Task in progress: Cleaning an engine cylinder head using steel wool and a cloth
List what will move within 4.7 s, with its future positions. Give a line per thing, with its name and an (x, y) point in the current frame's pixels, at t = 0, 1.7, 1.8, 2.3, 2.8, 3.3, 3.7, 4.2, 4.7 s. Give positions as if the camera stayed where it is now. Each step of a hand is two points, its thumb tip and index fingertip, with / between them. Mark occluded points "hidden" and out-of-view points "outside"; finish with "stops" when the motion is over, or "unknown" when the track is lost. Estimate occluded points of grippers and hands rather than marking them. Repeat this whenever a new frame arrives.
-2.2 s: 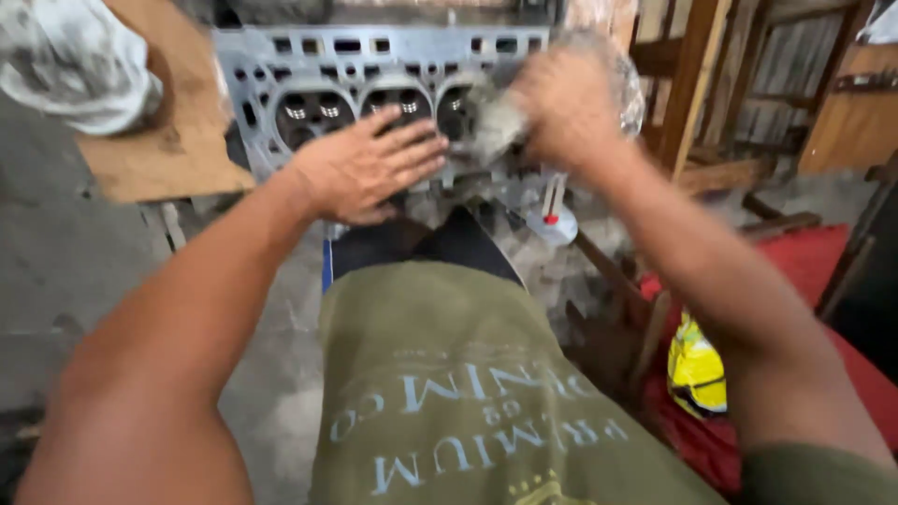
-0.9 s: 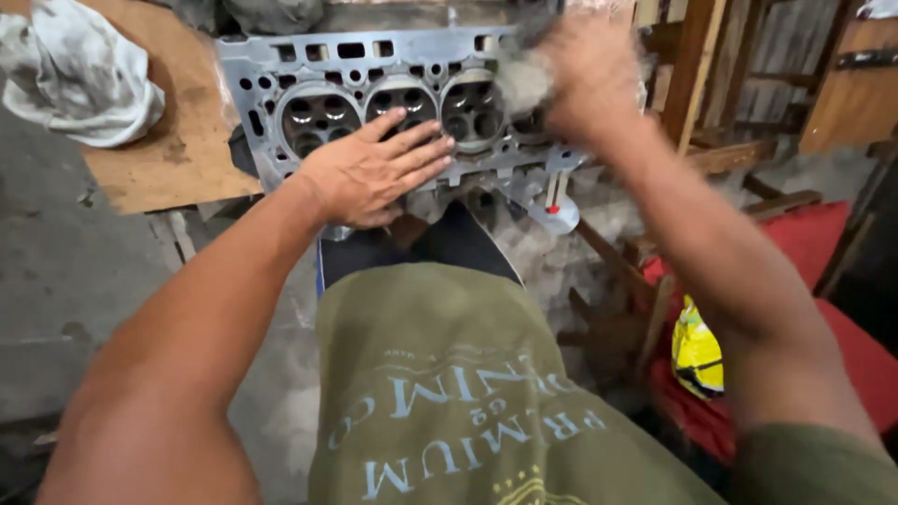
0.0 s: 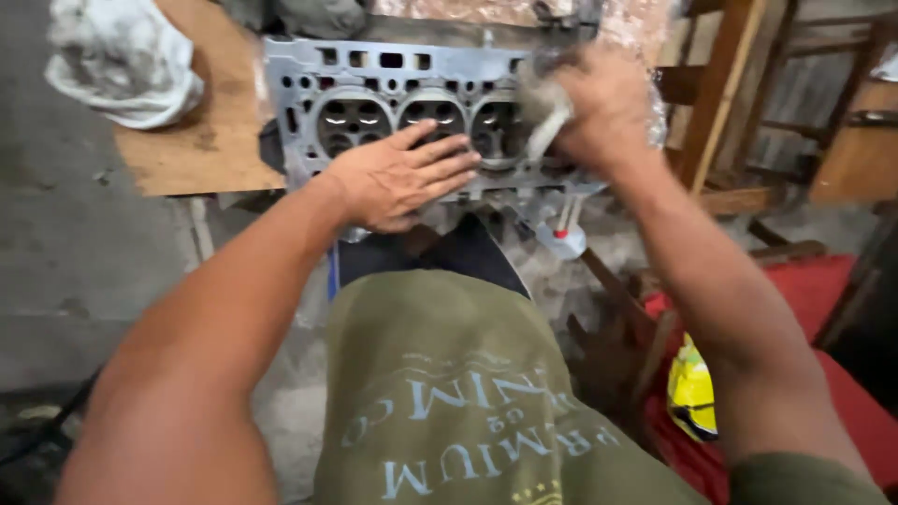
steel wool and dirty cloth bunch: (550, 95) (533, 109) (548, 95) (463, 132) (458, 137) (454, 121) (455, 125) (457, 99) (398, 94)
left hand: (416, 219)/(471, 169) (416, 223)/(471, 170) (418, 220)/(471, 171) (367, 187)/(343, 100) (375, 179)/(346, 91) (374, 177)/(343, 94) (376, 175)/(347, 93) (373, 170)/(327, 92) (368, 176)/(295, 98)
right hand: (518, 102)/(537, 89) (537, 110)/(543, 91) (519, 105)/(546, 98) (472, 106)/(475, 109) (479, 122)/(492, 132) (491, 120)/(475, 87) (450, 139)/(458, 126) (458, 99)/(452, 73) (371, 108)/(412, 95)

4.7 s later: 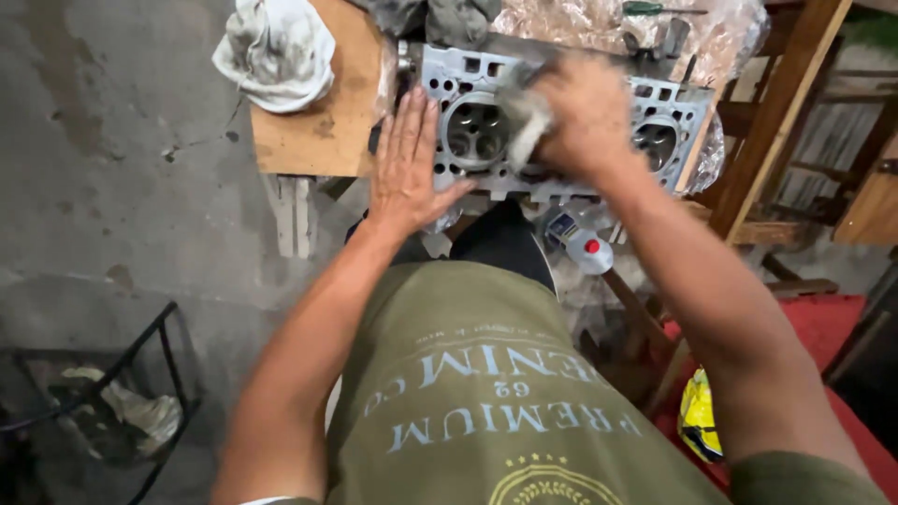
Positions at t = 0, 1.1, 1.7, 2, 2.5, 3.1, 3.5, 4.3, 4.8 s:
steel wool and dirty cloth bunch: (528, 109) (523, 65) (445, 130) (446, 140) (423, 99) (490, 115) (520, 128) (514, 125) (465, 117)
left hand: (476, 177)/(432, 103) (481, 186)/(426, 105) (478, 183)/(406, 108) (471, 184)/(406, 110) (482, 185)/(413, 141) (481, 188)/(406, 113) stops
right hand: (504, 119)/(538, 111) (526, 90)/(523, 79) (471, 120)/(459, 101) (457, 133)/(457, 124) (442, 107)/(436, 81) (469, 119)/(476, 89) (518, 121)/(491, 107) (494, 140)/(479, 106) (449, 123)/(449, 95)

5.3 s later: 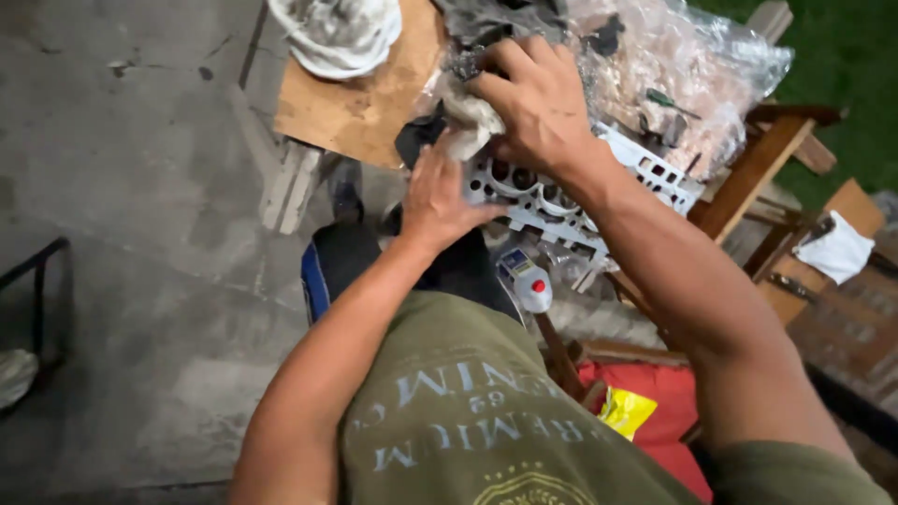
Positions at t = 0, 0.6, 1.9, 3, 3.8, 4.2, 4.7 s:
steel wool and dirty cloth bunch: (474, 107) (536, 131) (468, 221) (490, 221) (619, 242) (612, 329) (774, 170)
left hand: (506, 211)/(462, 135) (465, 225)/(447, 153) (431, 215)/(444, 156) (425, 222)/(448, 157) (416, 192)/(451, 151) (593, 219)/(607, 157) (612, 216)/(621, 150)
right hand: (484, 124)/(488, 96) (519, 121)/(530, 119) (473, 213)/(486, 205) (485, 224)/(505, 213) (647, 255)/(634, 234) (611, 336)/(619, 318) (751, 167)/(786, 165)

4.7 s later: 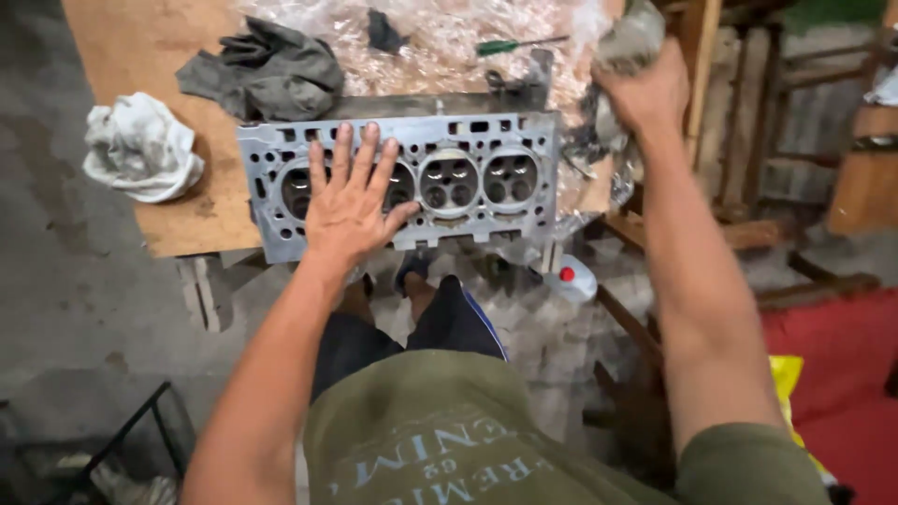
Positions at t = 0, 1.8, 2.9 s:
steel wool and dirty cloth bunch: (626, 59) (410, 80) (437, 69)
left hand: (419, 206)/(396, 139) (317, 188)/(252, 143) (317, 188)/(262, 141)
right hand: (596, 70)/(638, 45) (411, 100)/(397, 75) (438, 57)/(444, 42)

